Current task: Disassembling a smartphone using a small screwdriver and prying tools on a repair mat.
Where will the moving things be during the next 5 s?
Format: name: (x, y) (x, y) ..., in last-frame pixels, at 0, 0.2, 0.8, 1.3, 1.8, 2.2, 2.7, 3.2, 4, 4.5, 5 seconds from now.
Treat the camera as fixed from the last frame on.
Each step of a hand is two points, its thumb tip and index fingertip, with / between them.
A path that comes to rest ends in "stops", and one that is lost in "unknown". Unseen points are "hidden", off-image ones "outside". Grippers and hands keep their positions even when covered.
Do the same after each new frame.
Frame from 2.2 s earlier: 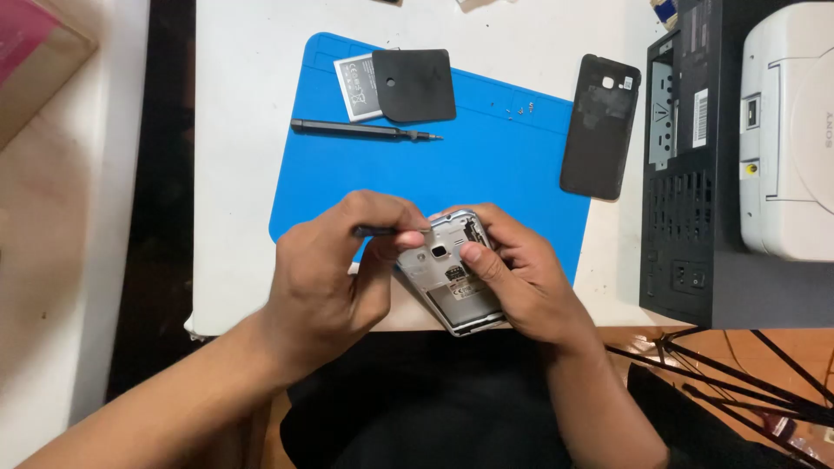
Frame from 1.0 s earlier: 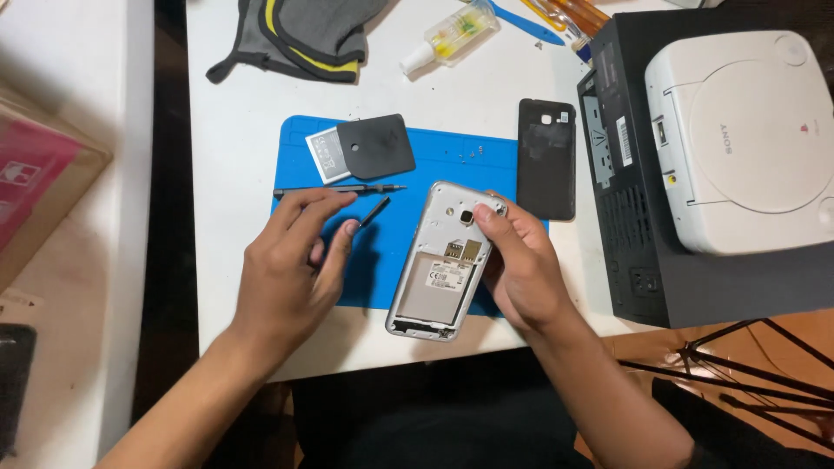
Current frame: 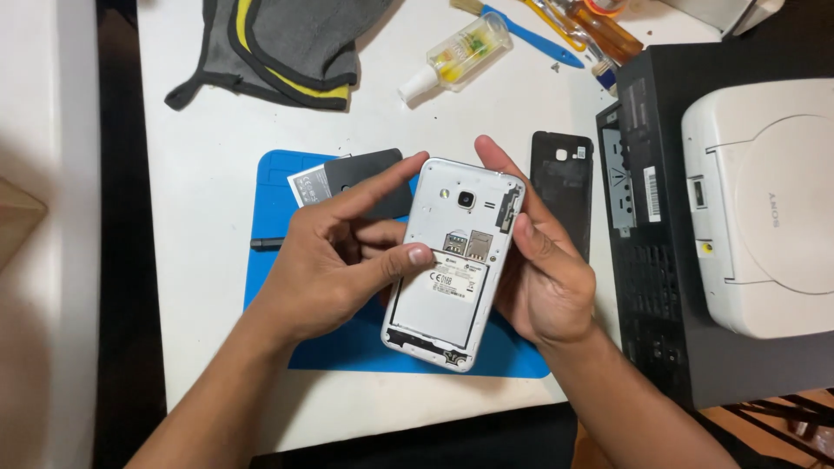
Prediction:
silver smartphone with back cover removed: (452, 263) (450, 271) (453, 269) (454, 268) (440, 259) (441, 286) stops
small black screwdriver with thin shaft: (359, 243) (359, 243) (359, 243) (359, 243) (359, 243) (359, 243) (359, 243) (367, 253) (374, 307) stops
long dark precision screwdriver: (271, 245) (271, 245) (271, 245) (271, 245) (271, 245) (271, 245) (271, 245) (271, 245) (358, 300) (357, 281) (300, 305)
left hand: (426, 254)/(422, 155) (419, 267)/(400, 182) (420, 269)/(397, 182) (418, 258)/(406, 173) (420, 237)/(392, 191) (398, 217)/(401, 206) (329, 252)/(325, 248) (341, 275)/(341, 268) (352, 285)/(340, 259) (355, 290)/(364, 270) (379, 309)/(380, 303)
right hand: (521, 219)/(485, 146) (507, 214)/(479, 147) (509, 215)/(483, 156) (511, 222)/(490, 157) (474, 208)/(461, 171) (475, 226)/(454, 208) (476, 207)/(472, 194) (466, 199)/(471, 202) (445, 237)/(440, 231) (460, 228)/(460, 225) (451, 225)/(445, 231)

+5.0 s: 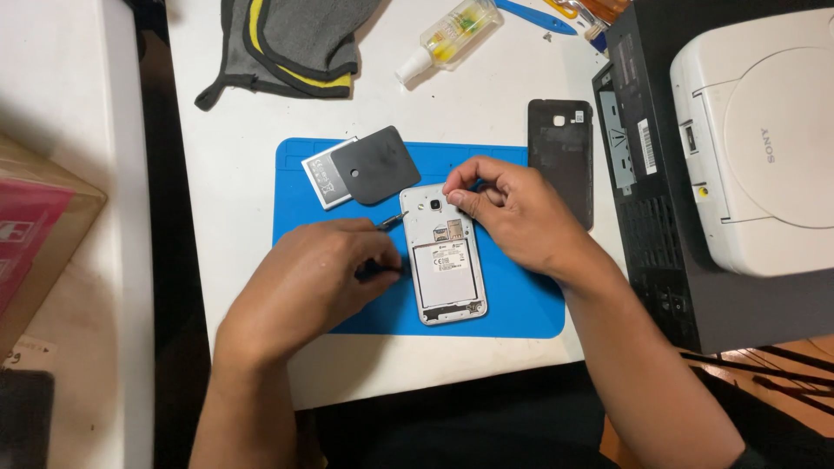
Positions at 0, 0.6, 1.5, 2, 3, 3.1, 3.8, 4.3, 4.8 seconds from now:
small black screwdriver with thin shaft: (384, 271) (389, 185) (417, 188) (423, 191) (430, 190) (430, 190) (421, 188) stops
left hand: (391, 277)/(392, 272) (377, 188)/(367, 176) (424, 190)/(404, 177) (436, 199)/(417, 188) (440, 199)/(433, 185) (439, 199)/(432, 185) (429, 192)/(416, 179) (430, 196)/(417, 180) (423, 195)/(418, 171)
right hand: (452, 195)/(447, 201) (442, 201)/(436, 204) (447, 207)/(444, 200) (453, 215)/(448, 212) (472, 208)/(457, 201) (469, 209)/(457, 199) (451, 214)/(444, 202) stops

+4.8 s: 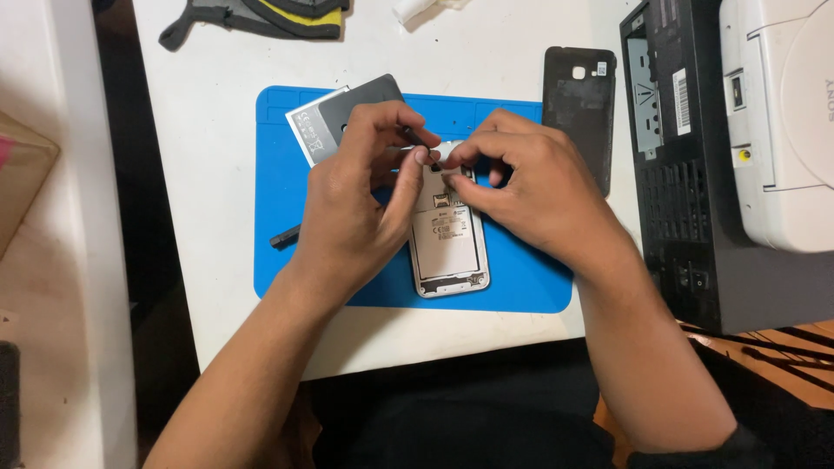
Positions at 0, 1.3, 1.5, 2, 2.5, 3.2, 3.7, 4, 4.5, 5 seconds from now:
small black screwdriver with thin shaft: (418, 143) (437, 165) (426, 175) (422, 174) (429, 209) (417, 154) (409, 136) (402, 134) (404, 139) (419, 131)
left hand: (424, 155)/(420, 125) (447, 169)/(461, 153) (453, 174)/(453, 151) (444, 167)/(455, 147) (430, 183)/(473, 173) (442, 160)/(435, 130) (417, 133)/(406, 128) (410, 128)/(398, 123) (412, 133)/(401, 125) (407, 133)/(387, 132)
right hand: (454, 179)/(449, 166) (476, 143)/(458, 144) (489, 129)/(467, 125) (480, 148)/(466, 128) (446, 203)/(450, 138) (495, 136)/(491, 126) (484, 138)/(488, 139) (487, 139)/(486, 121) (493, 127)/(493, 127) (480, 118)/(477, 122)

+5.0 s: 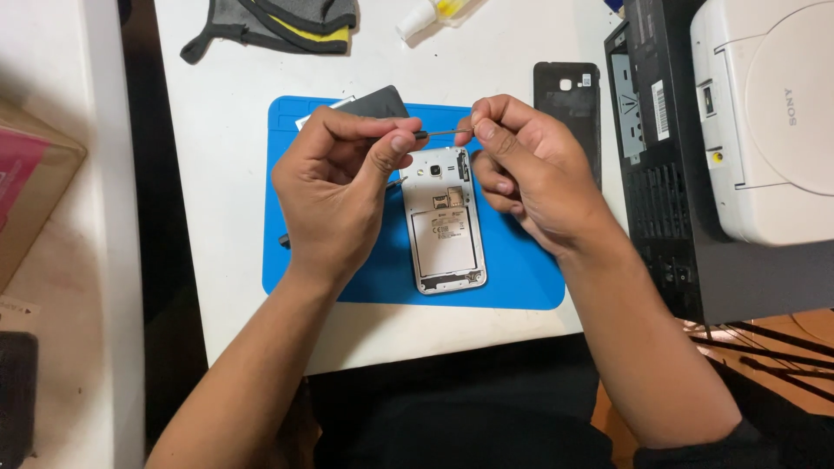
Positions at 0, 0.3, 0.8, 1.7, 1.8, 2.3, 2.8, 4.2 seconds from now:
left hand: (408, 136)/(390, 135) (411, 136)/(394, 132) (414, 139)/(399, 140) (419, 147)/(401, 145) (420, 150)/(401, 153) (415, 145)/(399, 146) (413, 146)/(396, 135) (423, 128)/(420, 113)
right hand: (476, 124)/(473, 128) (473, 124)/(470, 130) (474, 125)/(473, 134) (474, 122)/(474, 128) (476, 120)/(473, 125) (474, 122)/(474, 126) (469, 126)/(466, 133) (451, 159)/(451, 145)

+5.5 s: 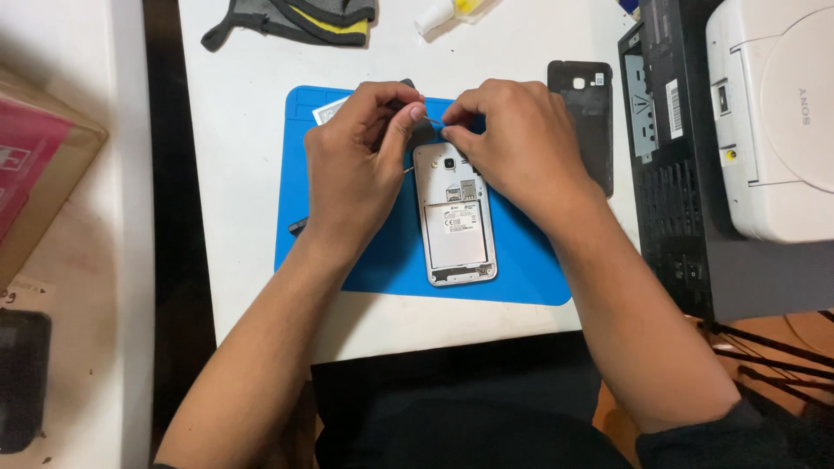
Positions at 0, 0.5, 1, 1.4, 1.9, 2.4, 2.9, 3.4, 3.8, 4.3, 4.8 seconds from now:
small black screwdriver with thin shaft: (412, 111) (397, 106) (402, 108) (401, 107) (401, 109) (410, 115) (410, 115) (422, 120) (422, 120) (427, 126) (416, 125)
left hand: (418, 106)/(420, 99) (402, 100)/(403, 92) (409, 101)/(406, 89) (406, 99)/(403, 86) (403, 104)/(405, 80) (392, 126)/(421, 70) (398, 120)/(419, 68) (409, 127)/(441, 91) (409, 125)/(439, 90) (410, 134)/(450, 100) (423, 121)/(427, 97)
right hand: (444, 128)/(447, 119) (455, 129)/(446, 126) (431, 144)/(435, 138) (437, 141)/(434, 136) (438, 139)/(436, 134) (449, 144)/(444, 143) (445, 143)/(444, 149) (438, 155)/(440, 154) (435, 157)/(442, 156) (438, 153)/(439, 150) (434, 152)/(429, 141)

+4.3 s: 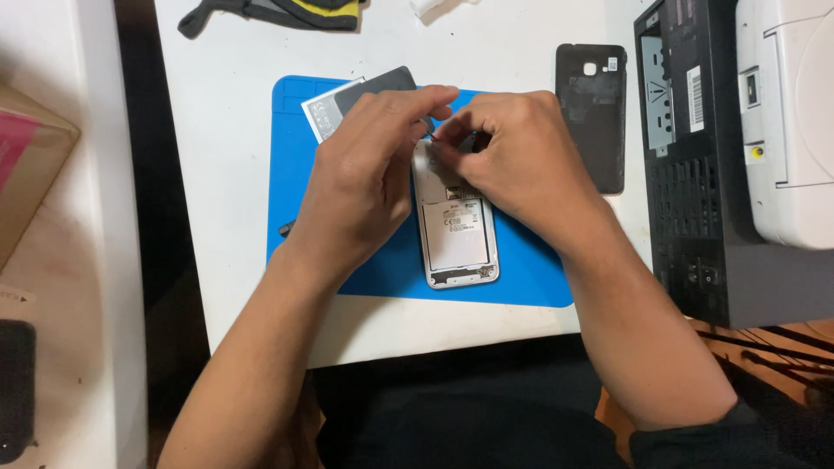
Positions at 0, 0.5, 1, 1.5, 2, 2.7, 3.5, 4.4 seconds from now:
small black screwdriver with thin shaft: (424, 122) (411, 121) (394, 108) (391, 113) (405, 102) (429, 113) (424, 124) (426, 121)
left hand: (405, 130)/(449, 94) (419, 117)/(423, 91) (404, 104)/(407, 79) (406, 107)/(411, 87) (408, 108)/(390, 99) (419, 137)/(441, 108) (416, 134)/(435, 105) (419, 143)/(436, 97)
right hand: (437, 147)/(438, 144) (433, 147)/(428, 135) (461, 117)/(451, 108) (447, 121)/(445, 122) (453, 120)/(454, 109) (447, 99)/(433, 87) (437, 107)/(432, 91) (432, 106)/(442, 82)

